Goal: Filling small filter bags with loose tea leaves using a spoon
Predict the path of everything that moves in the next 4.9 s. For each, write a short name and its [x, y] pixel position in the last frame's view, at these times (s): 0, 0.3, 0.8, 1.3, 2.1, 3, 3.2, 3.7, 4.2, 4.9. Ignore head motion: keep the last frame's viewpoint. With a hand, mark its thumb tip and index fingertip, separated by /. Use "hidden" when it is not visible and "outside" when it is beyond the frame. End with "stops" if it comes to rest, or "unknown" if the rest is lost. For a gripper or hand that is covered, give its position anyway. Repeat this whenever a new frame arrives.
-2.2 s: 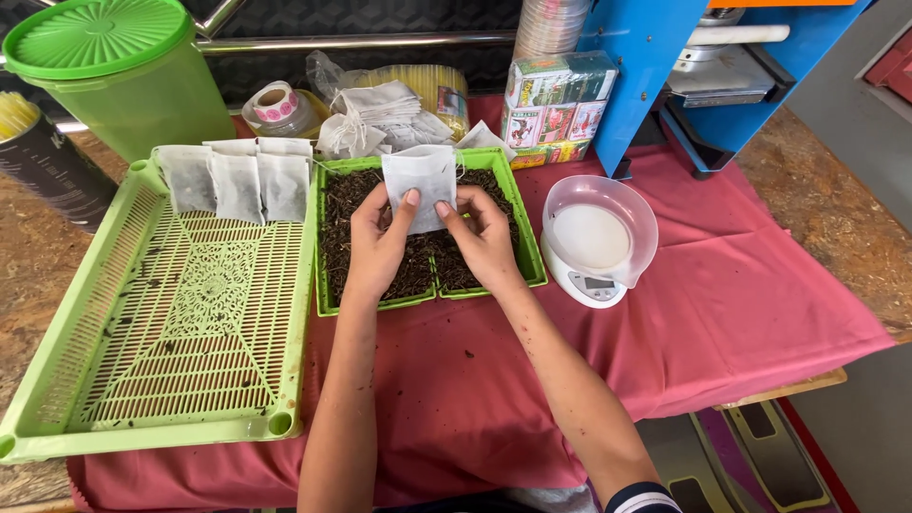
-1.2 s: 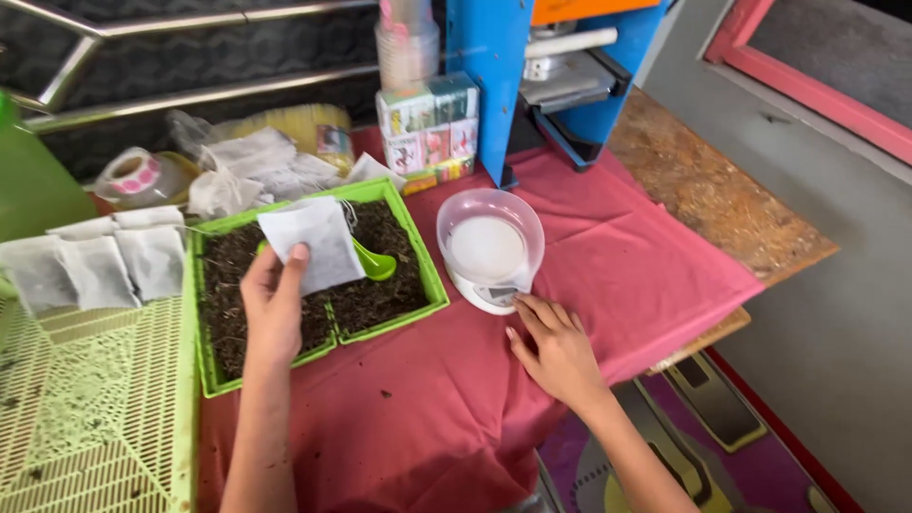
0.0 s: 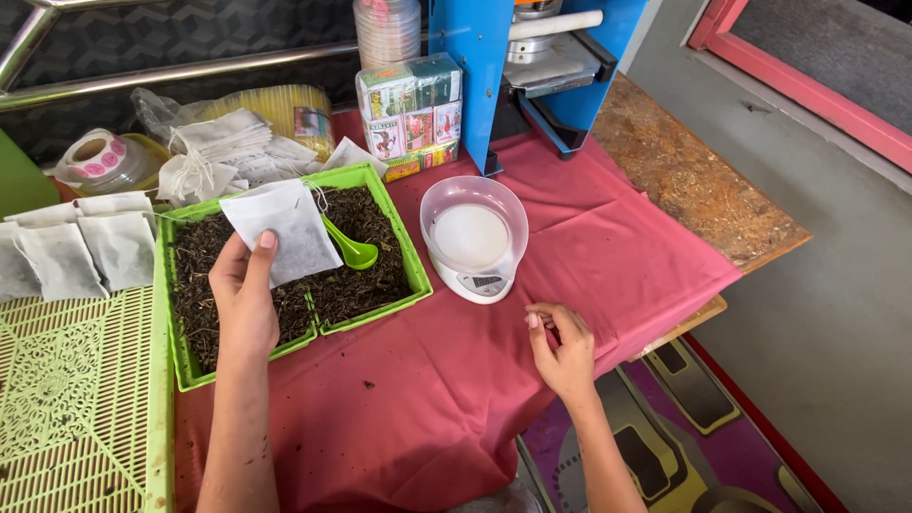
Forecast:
white filter bag: [284, 231] [285, 232] [410, 221] [459, 194] [456, 187] [456, 187] [456, 187] [456, 187] [456, 187] [357, 207]
left hand: [269, 232]/[275, 219] [272, 232]/[276, 217] [398, 225]/[394, 210] [444, 179]/[430, 183] [403, 162]/[406, 162] [406, 165]/[414, 173] [406, 166]/[414, 174] [409, 169]/[415, 177] [434, 174]/[420, 167] [305, 186]/[302, 185]
right hand: [534, 313]/[528, 310] [536, 312]/[528, 311] [504, 260]/[508, 222] [477, 184]/[478, 178] [572, 158]/[553, 162] [562, 158]/[543, 164] [562, 158]/[543, 165] [562, 158]/[543, 165] [559, 158]/[542, 165] [368, 234]/[373, 188]

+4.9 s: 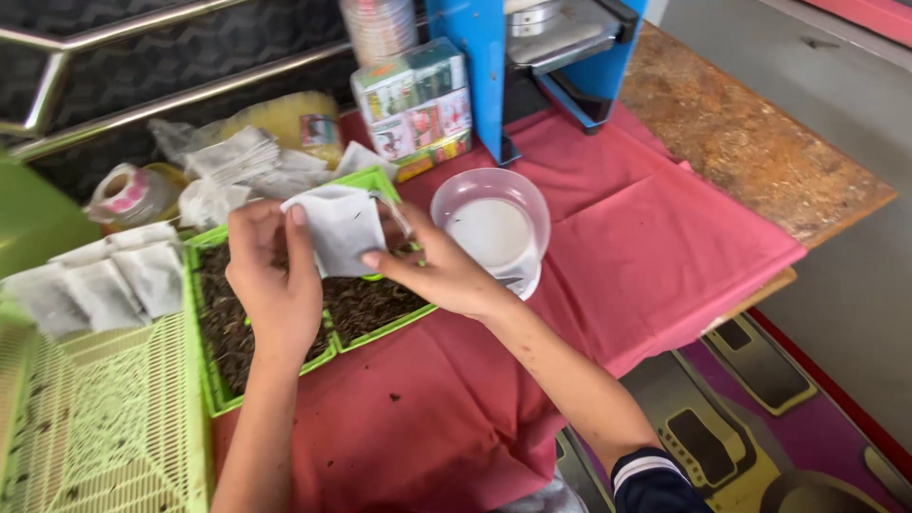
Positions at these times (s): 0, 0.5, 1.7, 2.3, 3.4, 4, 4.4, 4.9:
white filter bag: [339, 229] [219, 274] [262, 311] [252, 305] [236, 292] [210, 298] [198, 301] [235, 300]
green plastic spoon: [351, 250] [351, 250] [324, 238] [349, 230] [234, 249] [335, 233] [338, 249] [352, 227]
left hand: [288, 212]/[285, 211] [240, 287]/[236, 278] [286, 311]/[263, 299] [287, 303]/[259, 297] [251, 271]/[259, 268] [227, 279]/[243, 268] [199, 284]/[233, 279] [264, 284]/[240, 284]
right hand: [358, 254]/[363, 202] [284, 227]/[277, 235] [337, 224]/[330, 215] [375, 199]/[375, 199] [292, 241]/[283, 233] [352, 217]/[344, 211] [348, 223]/[346, 225] [380, 189]/[372, 197]

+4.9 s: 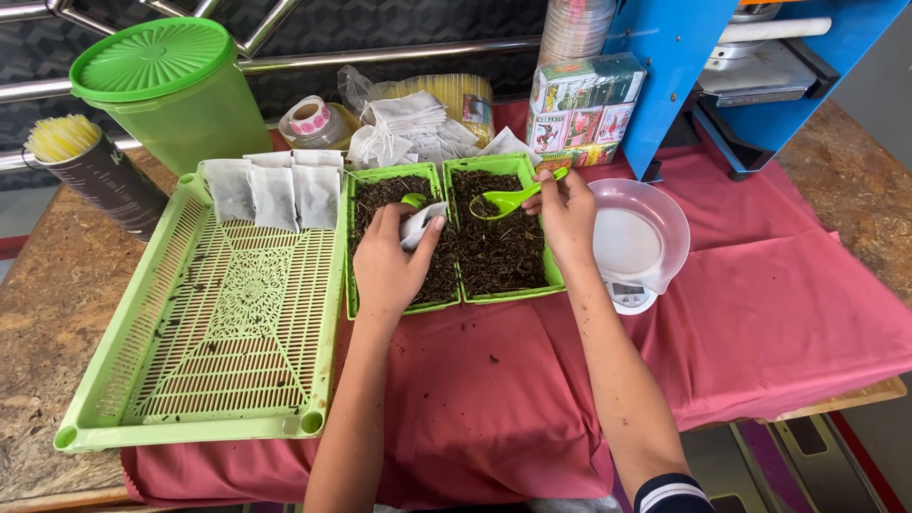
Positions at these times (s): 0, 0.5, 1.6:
green plastic spoon: [519, 197] [500, 182] [499, 175]
left hand: [442, 220]/[415, 216] [455, 227]/[423, 224] [459, 238]/[448, 228]

